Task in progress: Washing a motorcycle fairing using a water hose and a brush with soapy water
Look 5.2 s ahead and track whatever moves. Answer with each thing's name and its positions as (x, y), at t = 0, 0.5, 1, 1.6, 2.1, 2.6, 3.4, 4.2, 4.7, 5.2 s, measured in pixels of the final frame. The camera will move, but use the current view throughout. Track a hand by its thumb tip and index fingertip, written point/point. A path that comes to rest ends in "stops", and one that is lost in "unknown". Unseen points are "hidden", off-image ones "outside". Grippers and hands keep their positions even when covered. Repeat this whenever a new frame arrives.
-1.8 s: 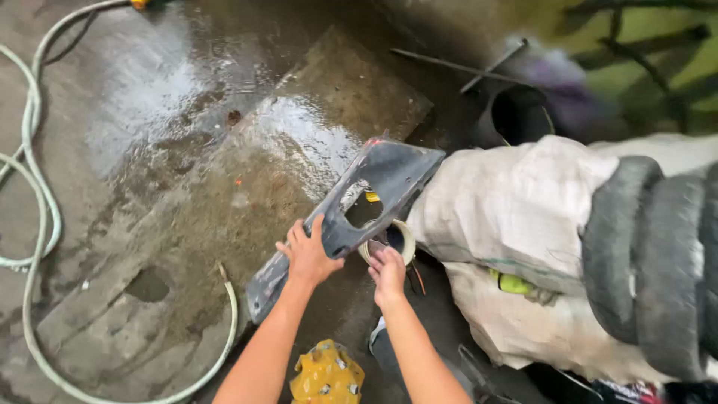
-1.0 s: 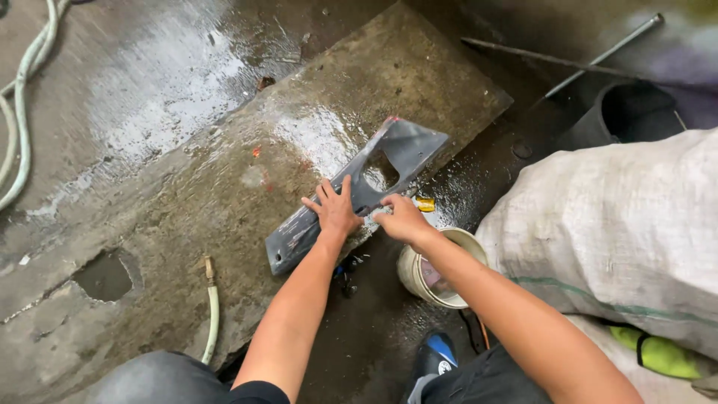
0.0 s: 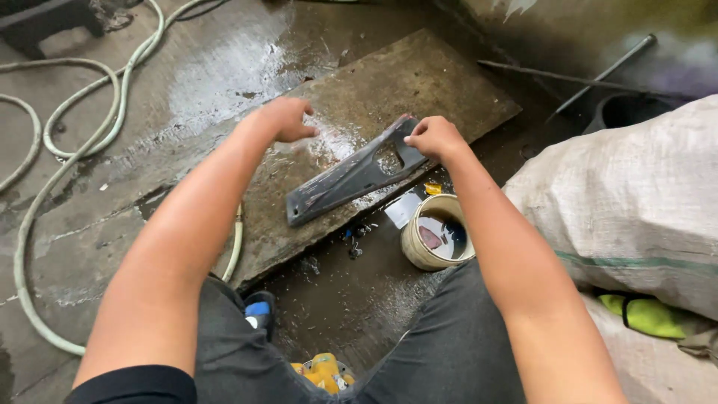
dark grey motorcycle fairing: (359, 176) (359, 176) (359, 176) (359, 176) (359, 176) (359, 176) (359, 176) (359, 176) (356, 157) (347, 154)
pale green water hose with nozzle: (238, 241) (238, 241) (238, 241) (214, 225) (221, 210) (368, 170) (376, 190) (357, 195) (330, 207) (320, 215)
left hand: (315, 133)/(309, 118) (332, 173)/(334, 159) (291, 120)/(287, 119) (216, 220)/(204, 227) (225, 213)/(215, 215) (366, 151)/(364, 156) (356, 167)/(362, 170) (305, 194)/(310, 197) (285, 203)/(282, 198) (279, 197)/(275, 193)
right hand: (406, 145)/(411, 143) (401, 152)/(409, 144) (411, 164)/(415, 155) (398, 153)/(401, 144) (373, 155)/(374, 137) (360, 195)/(378, 171) (369, 201)/(380, 202) (356, 203)/(366, 204) (328, 216)/(334, 216) (321, 224)/(328, 226)

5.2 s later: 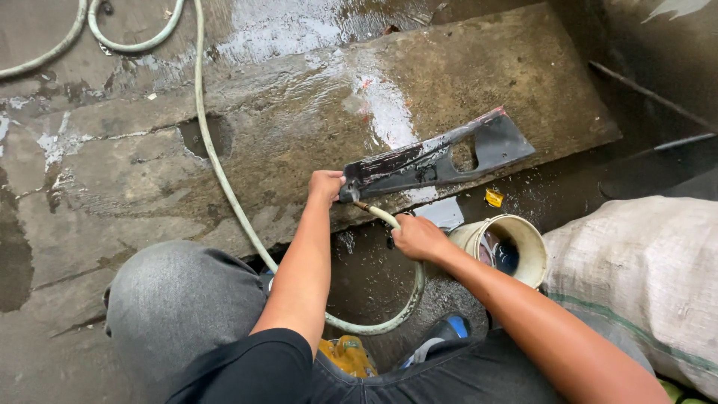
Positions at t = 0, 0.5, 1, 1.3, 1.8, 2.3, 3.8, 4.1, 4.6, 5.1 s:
dark grey motorcycle fairing: (430, 160) (435, 162) (447, 170) (453, 165) (461, 159) (469, 155) (462, 158) (461, 157) stops
pale green water hose with nozzle: (388, 218) (401, 220) (414, 233) (438, 223) (475, 199) (510, 164) (506, 200) (534, 192) (539, 181) (506, 184)
left hand: (344, 180)/(340, 174) (343, 180)/(339, 175) (366, 198)/(380, 168) (368, 202)/(385, 165) (371, 201)/(390, 163) stops
right hand: (394, 232)/(396, 235) (403, 236)/(406, 237) (417, 246)/(419, 251) (437, 237)/(439, 242) (477, 214)/(474, 223) (508, 175)/(503, 182) (506, 210)/(505, 217) (532, 205)/(528, 210) (536, 193)/(530, 197) (504, 198)/(500, 203)

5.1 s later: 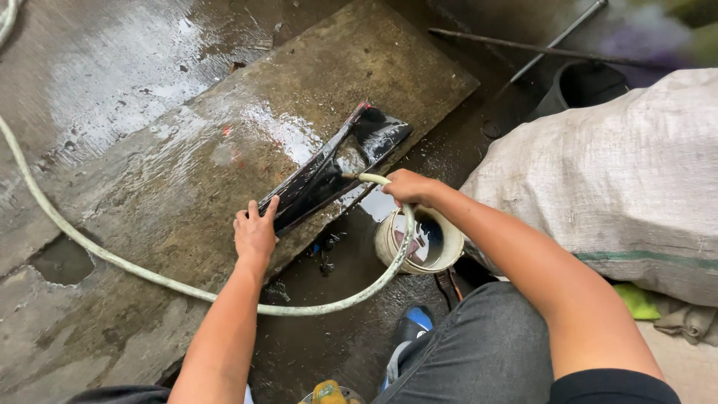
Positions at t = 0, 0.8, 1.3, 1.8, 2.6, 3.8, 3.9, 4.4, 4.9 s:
pale green water hose with nozzle: (381, 180) (379, 198) (359, 200) (358, 198) (358, 212) (289, 238) (285, 237) (289, 234) (302, 229)
left hand: (275, 242)/(274, 200) (282, 234)/(274, 195) (286, 208)/(293, 196) (275, 210)/(278, 200) (326, 200)/(335, 201) (246, 232)/(244, 226) (246, 231)/(245, 225) (247, 227)/(245, 221) (249, 222)/(248, 221)
right hand: (385, 193)/(385, 198) (386, 208)/(387, 211) (370, 213)/(368, 218) (363, 211)/(361, 213) (359, 227)/(362, 230) (301, 251)/(301, 246) (296, 252)/(296, 248) (296, 247)/(297, 247) (311, 238)/(317, 244)

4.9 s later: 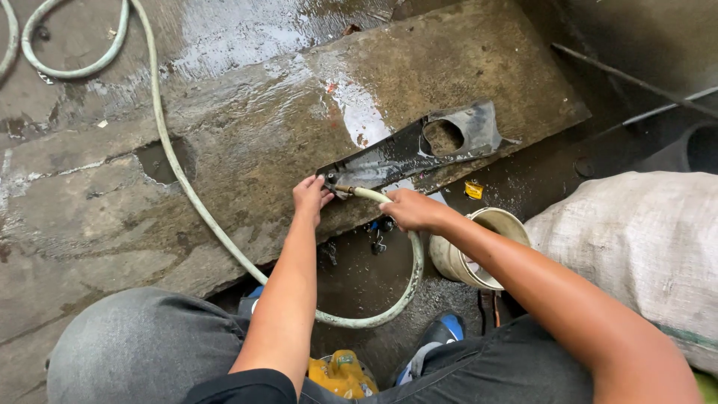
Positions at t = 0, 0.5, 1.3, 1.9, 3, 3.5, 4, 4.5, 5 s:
dark grey motorcycle fairing: (406, 151) (404, 151) (404, 157) (417, 158) (419, 154) stops
pale green water hose with nozzle: (378, 198) (388, 198) (407, 201) (404, 207) (461, 157) (487, 150) (530, 138) (510, 154) (512, 163)
left hand: (320, 176)/(317, 175) (323, 179)/(321, 177) (358, 206)/(342, 155) (346, 192)/(348, 153) stops
right hand: (385, 209)/(386, 218) (391, 209)/(395, 219) (410, 215)/(414, 227) (405, 223)/(407, 229) (460, 170)/(461, 171) (483, 162)/(481, 164) (524, 147)/(520, 149) (510, 163)/(507, 167) (510, 175)/(508, 180)

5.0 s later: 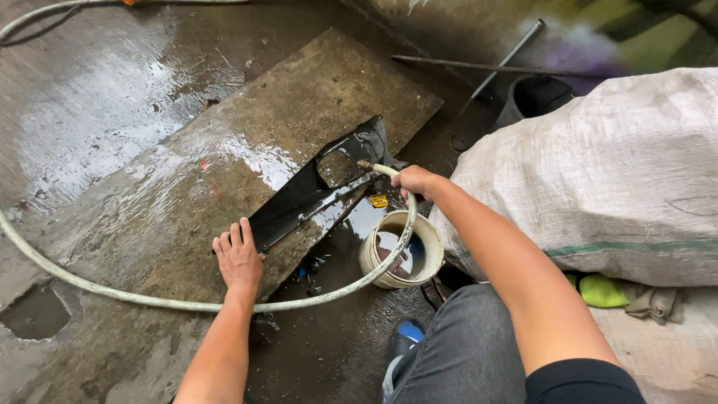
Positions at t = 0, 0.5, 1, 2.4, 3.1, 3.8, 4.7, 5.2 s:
pale green water hose with nozzle: (390, 172) (385, 180) (405, 161) (417, 170) (354, 201) (330, 204) (322, 236) (199, 249)
left hand: (263, 258)/(243, 221) (263, 258)/(243, 219) (263, 257)/(243, 219) (263, 256)/(246, 218) (270, 258)/(247, 218) (266, 218)/(254, 216) (285, 207)/(296, 207) (168, 219)/(175, 218)
right hand: (393, 183)/(395, 187) (385, 189)/(391, 199) (406, 167)/(407, 178) (417, 174)/(417, 183) (361, 209)/(360, 214) (335, 214)/(337, 217) (321, 244)/(322, 242) (393, 220)/(390, 211)

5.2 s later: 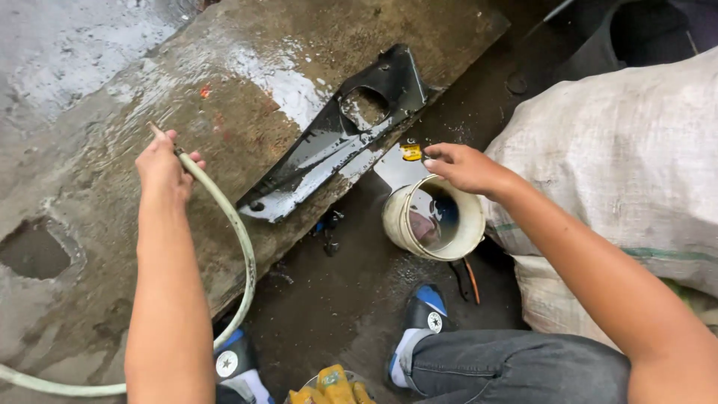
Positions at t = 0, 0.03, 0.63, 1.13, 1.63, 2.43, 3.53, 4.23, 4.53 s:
pale green water hose with nozzle: (200, 175) (196, 180) (172, 183) stops
white plastic bucket: (435, 219) (435, 219) (435, 219) (435, 219) (408, 226) (420, 184) (429, 196) stops
orange and black brushes: (467, 279) (467, 279) (467, 279) (467, 279) (467, 279) (467, 279) (458, 271) (353, 223) (339, 203)
left hand: (161, 137)/(170, 136) (156, 140)/(163, 141) (8, 30)/(28, 35) (174, 54)/(140, 18) (244, 170)/(240, 161) (254, 175)/(251, 173) stops
right hand: (430, 168)/(426, 154) (434, 170)/(430, 156) (481, 213)/(469, 185) (423, 185)/(417, 162) (411, 203)/(403, 183) (440, 149)/(437, 137) (453, 278)/(463, 276) (353, 229)/(362, 227) (355, 219)/(355, 206)

